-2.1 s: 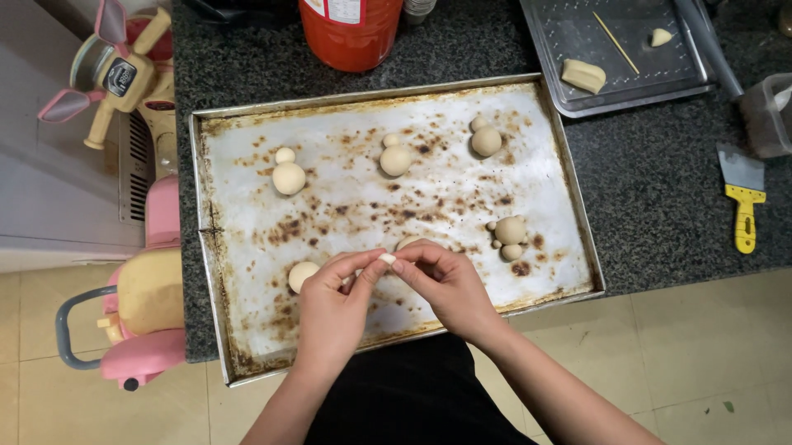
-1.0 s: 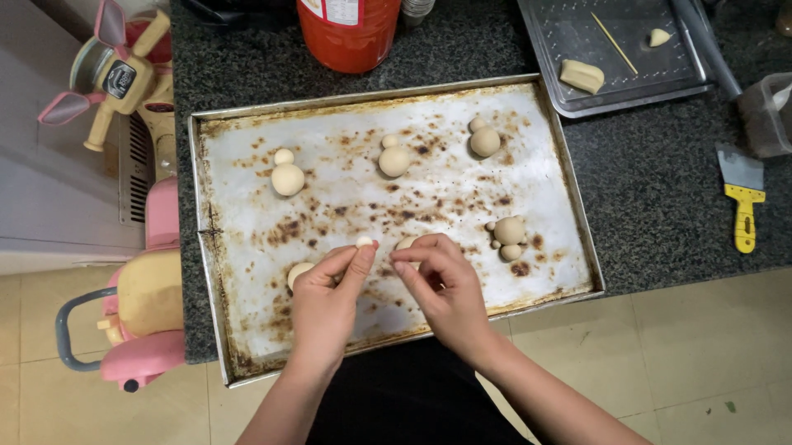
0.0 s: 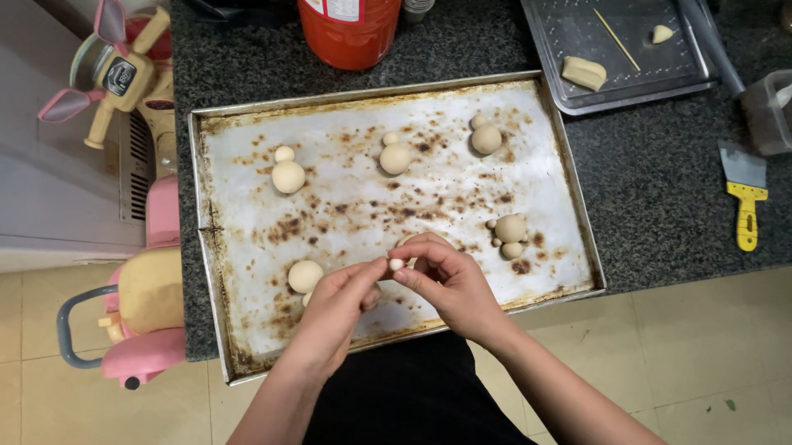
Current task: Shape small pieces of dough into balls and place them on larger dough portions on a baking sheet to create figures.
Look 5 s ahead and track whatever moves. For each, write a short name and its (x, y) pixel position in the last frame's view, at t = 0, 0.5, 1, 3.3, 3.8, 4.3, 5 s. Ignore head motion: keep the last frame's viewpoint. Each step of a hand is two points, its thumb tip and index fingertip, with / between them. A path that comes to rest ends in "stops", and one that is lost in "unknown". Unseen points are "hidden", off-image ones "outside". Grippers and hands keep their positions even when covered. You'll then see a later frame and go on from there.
small dough ball: (396, 263) (429, 254) (456, 246) hidden (420, 258) stops
lump of dough: (661, 33) (661, 33) (661, 33) (661, 33) (657, 42) (648, 228) (586, 272)
left hand: (382, 260)/(398, 270) (403, 279)/(401, 263) (396, 273)/(397, 261) unknown
right hand: (397, 274)/(390, 258) (398, 286)/(400, 274) (460, 257)/(459, 240) (608, 44)/(607, 36) (656, 52)/(655, 45) (651, 224)/(635, 218) (591, 269)/(577, 261)

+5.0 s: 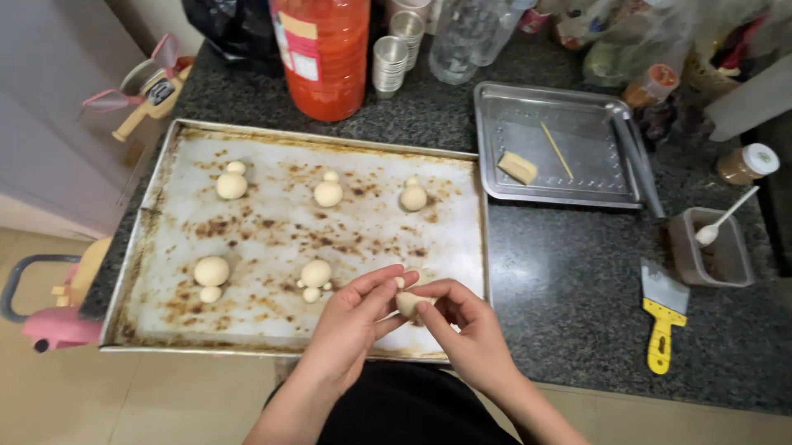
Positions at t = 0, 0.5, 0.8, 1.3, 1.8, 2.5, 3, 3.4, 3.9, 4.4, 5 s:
lump of dough: (411, 304) (338, 323) (329, 321) (324, 327) (316, 334) (303, 346) (315, 332) (328, 335) (337, 327) (339, 352) (338, 321)
left hand: (394, 282)/(404, 271) (346, 317)/(363, 296) (345, 325)/(357, 324) (324, 322)/(347, 309) (319, 300)/(343, 290) (288, 290)/(332, 274) (286, 294)/(330, 273) (308, 307)/(340, 281) (347, 329)/(359, 315) (347, 348)/(365, 333) (347, 310)/(359, 302)
right hand: (420, 305)/(413, 296) (345, 321)/(339, 308) (348, 310)/(353, 314) (392, 280)/(387, 273) (360, 314)/(360, 293) (340, 332)/(325, 316) (335, 338)/(327, 307) (338, 335)/(332, 316) (362, 320)/(368, 316) (409, 271)/(413, 269) (363, 324)/(370, 304)

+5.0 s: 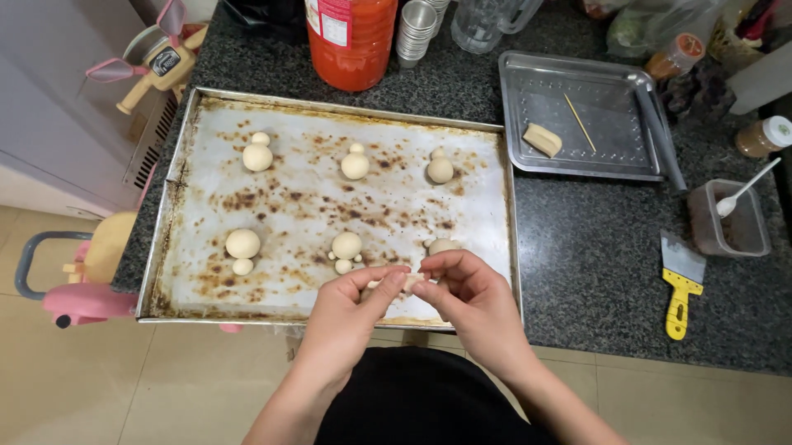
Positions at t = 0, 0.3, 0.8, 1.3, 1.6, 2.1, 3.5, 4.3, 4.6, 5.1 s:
lump of dough: (394, 284) (387, 278) (372, 281) (361, 283) (360, 285) (361, 289) (367, 300) (370, 302) (366, 303) (373, 302)
small dough ball: hidden hidden (407, 286) (404, 269) (405, 275) (406, 278) (404, 274) (397, 268) (397, 271) (419, 277)
left hand: (403, 274)/(410, 268) (398, 271)/(393, 248) (397, 273)/(398, 256) (397, 269)/(400, 266) (396, 274)/(399, 270) (394, 273)/(406, 280) (402, 281)/(407, 265) (401, 276)/(414, 273) (402, 279)/(417, 292) (413, 282)/(432, 290)
right hand: (417, 288)/(422, 269) (416, 294)/(410, 265) (412, 293)/(407, 270) (410, 277)/(401, 267) (415, 275)/(406, 275) (412, 283)/(410, 285) (412, 282)/(403, 284) (407, 284)/(403, 275) (414, 284)/(408, 276) (425, 281)/(409, 272)

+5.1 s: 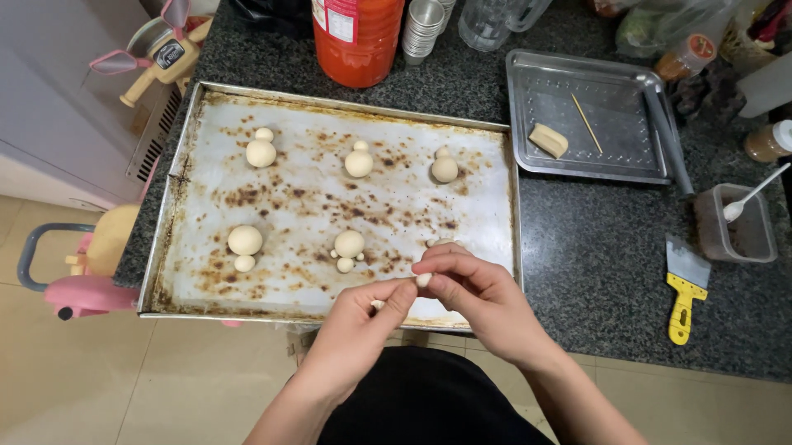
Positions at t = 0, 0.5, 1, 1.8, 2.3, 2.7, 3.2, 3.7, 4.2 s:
lump of dough: (376, 304) (371, 307) (358, 297) (370, 298) (365, 298) (336, 318) (272, 311) (291, 295) (361, 294)
small dough ball: (423, 279) (422, 290) (454, 261) (425, 285) (415, 289) (401, 260) (378, 244) (361, 233) (365, 234)
left hand: (417, 285)/(435, 293) (414, 295)/(417, 313) (393, 281)/(409, 274) (410, 281)/(423, 286) (405, 286)/(416, 284) (348, 289)/(361, 275) (277, 309)/(282, 291) (290, 297)/(298, 281) (367, 296)/(363, 277)
right hand: (429, 283)/(412, 274) (418, 305)/(403, 283) (444, 272)/(434, 255) (425, 298)/(413, 270) (413, 300)/(402, 278) (398, 267)/(392, 253) (370, 242)/(363, 236) (366, 235)/(361, 233) (386, 276)/(369, 255)

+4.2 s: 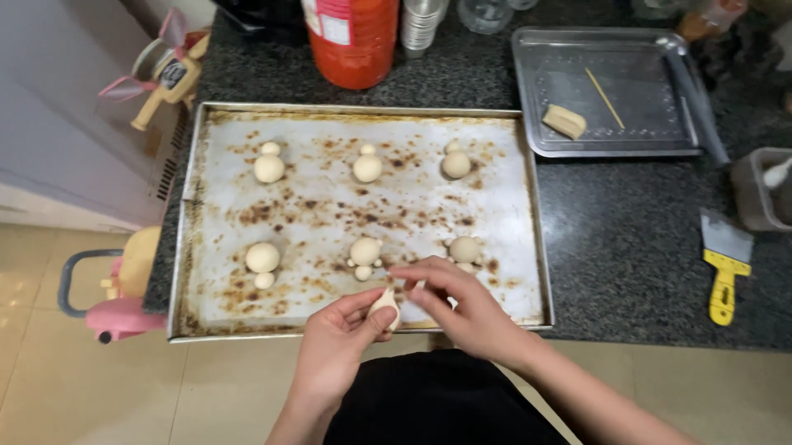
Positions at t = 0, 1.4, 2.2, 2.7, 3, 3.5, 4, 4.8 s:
lump of dough: (385, 309) (430, 308) (409, 307) (396, 307) (392, 305) (406, 315) (415, 315) (420, 307)
small dough piece: hidden (470, 261) (435, 296) (443, 291) (436, 287) (443, 294) (434, 314) (458, 293)
left hand: (391, 312)/(386, 290) (433, 307)/(442, 294) (425, 289)/(439, 296) (432, 293)/(435, 284) (430, 290)/(430, 279) (398, 305)/(414, 261) (408, 314)/(410, 254) (430, 309)/(442, 287)
right hand: (410, 293)/(390, 273) (461, 268)/(455, 246) (433, 309)/(425, 285) (439, 299)/(438, 288) (442, 289)/(429, 279) (447, 288)/(433, 277) (420, 328)/(414, 310) (436, 315)/(433, 309)

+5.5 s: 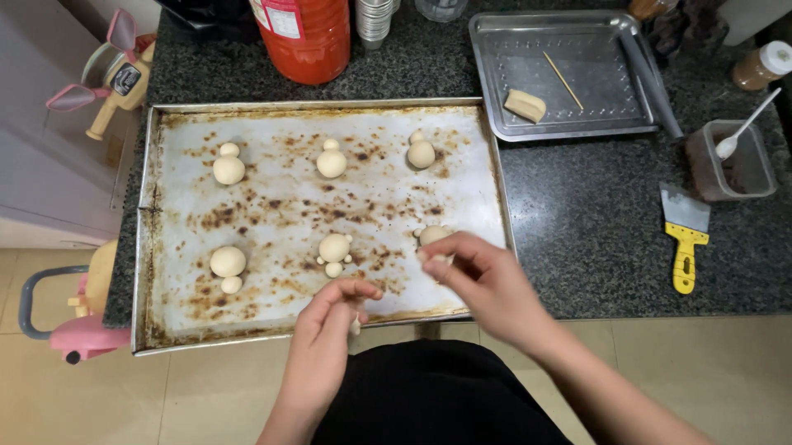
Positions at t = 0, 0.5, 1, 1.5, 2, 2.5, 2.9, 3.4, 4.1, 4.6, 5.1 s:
lump of dough: (355, 323) (343, 304) (356, 313) (354, 312) (351, 311) (375, 346) (371, 344) (365, 341) (345, 303) hidden hidden
small dough piece: (437, 260) (410, 286) (405, 293) (401, 299) (396, 286) (405, 303) (400, 285) (399, 295) (392, 270) (387, 269) (376, 264)
left hand: (358, 308)/(378, 295) (383, 277)/(388, 278) (398, 291)/(404, 289) (386, 289)/(376, 270) (389, 286)/(371, 268) (396, 303)/(393, 272) (387, 285)/(396, 289) (388, 290)/(391, 280) (389, 278)/(391, 260) (383, 274)/(396, 288) (381, 271)/(401, 271)
right hand: (426, 266)/(422, 259) (408, 298)/(400, 254) (399, 303)/(414, 285) (403, 305)/(403, 300) (404, 287)/(401, 287) (410, 306)/(400, 290) (406, 293)/(403, 290) (405, 295)/(399, 289) (401, 277)/(392, 273) (391, 282)/(398, 274) (395, 286)/(386, 273)

